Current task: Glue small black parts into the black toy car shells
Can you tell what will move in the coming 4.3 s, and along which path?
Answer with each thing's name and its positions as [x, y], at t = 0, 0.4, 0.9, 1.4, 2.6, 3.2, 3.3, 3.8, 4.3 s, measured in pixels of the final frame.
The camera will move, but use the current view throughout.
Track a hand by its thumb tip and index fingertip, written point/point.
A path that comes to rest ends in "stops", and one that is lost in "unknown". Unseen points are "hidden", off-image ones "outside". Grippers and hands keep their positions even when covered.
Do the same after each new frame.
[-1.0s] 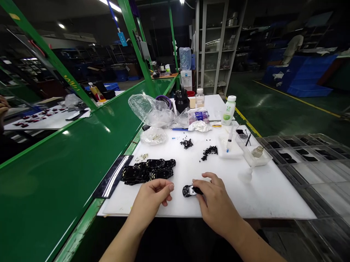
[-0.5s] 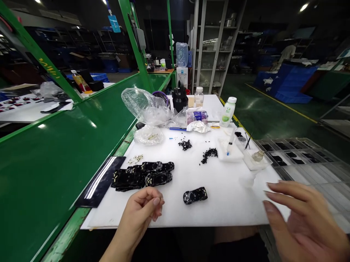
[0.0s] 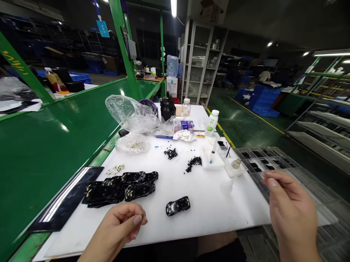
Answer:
translucent white glue bottle: [226, 186] [226, 186] [226, 186] [226, 186] [226, 186] [226, 189] [218, 180] [205, 179] [192, 203]
left hand: [146, 213]/[143, 218] [148, 208]/[147, 214] [146, 207]/[146, 212] [147, 204]/[145, 209] [154, 206]/[153, 214] [182, 226]/[187, 231] [180, 226]/[186, 230] stops
right hand: [271, 181]/[269, 176] [242, 186]/[242, 176] [237, 189]/[237, 178] [235, 191]/[235, 179] [227, 190]/[227, 180] [228, 185]/[222, 175] [221, 181]/[217, 173] [215, 171]/[198, 176] [187, 206]/[182, 199]

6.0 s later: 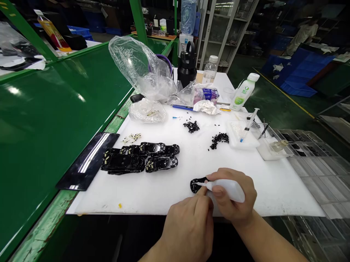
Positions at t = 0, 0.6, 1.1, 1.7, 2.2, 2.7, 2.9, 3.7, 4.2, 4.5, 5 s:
translucent white glue bottle: [226, 189] [222, 188] [223, 188] [223, 188] [225, 188] [239, 192] [233, 192] [227, 192] [228, 191] [284, 186] [260, 164]
left hand: [207, 212]/[212, 213] [206, 213]/[212, 214] [206, 215]/[213, 212] [207, 215]/[213, 213] [207, 214]/[213, 213] [209, 218]/[215, 219] [208, 219]/[214, 220] [207, 218]/[213, 222] [207, 218]/[213, 221] [206, 215]/[215, 219] [176, 189]/[174, 191]
right hand: [210, 186]/[209, 181] [207, 183]/[206, 181] [208, 181]/[207, 179] [210, 182]/[208, 182] [211, 183]/[208, 182] [226, 187]/[217, 186] [216, 185]/[213, 188] [213, 186]/[211, 191] [213, 186]/[211, 190] [282, 180]/[255, 168] [256, 165]/[259, 158]

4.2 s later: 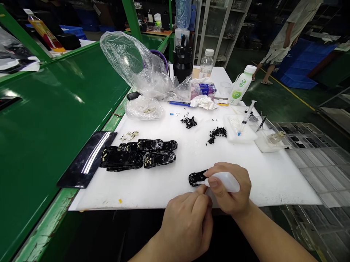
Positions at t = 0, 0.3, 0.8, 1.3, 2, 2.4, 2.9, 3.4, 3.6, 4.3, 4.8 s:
black toy car shell: [201, 178] [202, 177] [203, 177] [203, 177] [232, 210] [228, 216] [232, 222] [228, 218] [228, 217] [227, 207] [223, 204]
translucent white glue bottle: [223, 182] [276, 173] [256, 155] [252, 157] stops
small black part: hidden hidden [176, 181] [167, 179] [196, 187] [199, 195] hidden hidden hidden hidden hidden
left hand: [205, 210]/[211, 212] [204, 206]/[213, 210] [173, 182]/[172, 185] [162, 179]/[164, 183] [193, 182]/[194, 189] [200, 192]/[200, 201] [204, 194]/[202, 204] [204, 192]/[201, 198] [206, 191]/[200, 190] [210, 187]/[201, 186] [205, 186]/[197, 184]
right hand: [209, 177]/[207, 182] [275, 168]/[250, 158] [253, 157]/[256, 150] [243, 189]/[240, 181] [235, 215]/[231, 202] [236, 222]/[231, 210] [243, 230]/[235, 215] [235, 228]/[233, 218] [237, 229]/[236, 218] [232, 215]/[229, 204] [228, 213]/[225, 208]

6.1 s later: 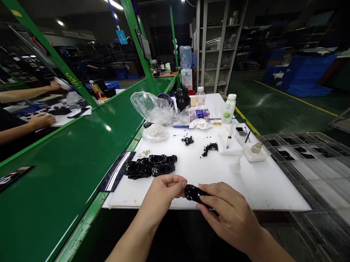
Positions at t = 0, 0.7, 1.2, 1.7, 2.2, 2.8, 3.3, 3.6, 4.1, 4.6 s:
black toy car shell: [199, 196] [198, 196] [199, 196] [199, 195] [199, 195] [201, 194] [194, 183] [205, 183] stops
thin dark pick tool: hidden hidden hidden hidden hidden hidden hidden [262, 138] [297, 130] [203, 175]
left hand: [188, 182]/[188, 186] [189, 180]/[188, 186] [190, 180]/[189, 185] [191, 180]/[190, 181] [188, 181]/[189, 183] [190, 182]/[190, 181] [186, 173]/[183, 166] [197, 172]/[196, 166] [195, 173]/[195, 168] [197, 174]/[197, 171]
right hand: [205, 204]/[199, 200] [203, 204]/[199, 201] [205, 204]/[199, 200] [204, 204]/[199, 198] [205, 205]/[200, 199] [207, 205]/[202, 198] [251, 184]/[253, 170] [264, 143]/[264, 138] [300, 129]/[298, 130] [213, 182]/[208, 177]

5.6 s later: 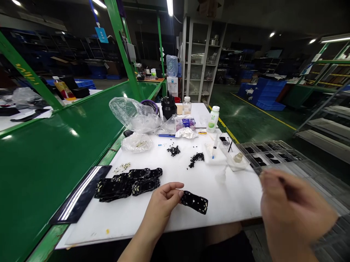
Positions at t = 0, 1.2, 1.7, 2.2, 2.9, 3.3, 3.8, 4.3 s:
black toy car shell: [194, 202] [194, 199] [194, 198] [194, 198] [195, 198] [198, 203] [205, 197] [205, 196]
left hand: [184, 190]/[184, 186] [184, 190]/[183, 187] [183, 190]/[183, 188] [184, 191]/[184, 187] [185, 192]/[184, 188] [180, 163]/[182, 163] [186, 167]/[188, 168] [183, 186]/[187, 190]

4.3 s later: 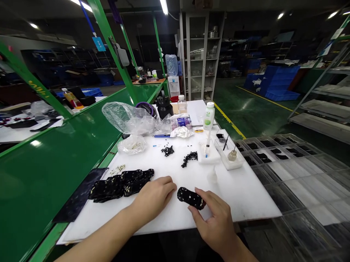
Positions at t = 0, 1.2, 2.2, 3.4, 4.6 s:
black toy car shell: [191, 198] [194, 192] [187, 205] [184, 204] [194, 194]
small black part: hidden [178, 196] [169, 199] [166, 198] hidden
left hand: [173, 187]/[178, 191] [178, 195]/[181, 197] [170, 198]/[164, 192] [165, 198]/[160, 192] [166, 154]/[164, 153]
right hand: [195, 207]/[194, 191] [196, 200]/[199, 185] [194, 214]/[193, 197] [190, 213]/[191, 198] [199, 202]/[198, 187]

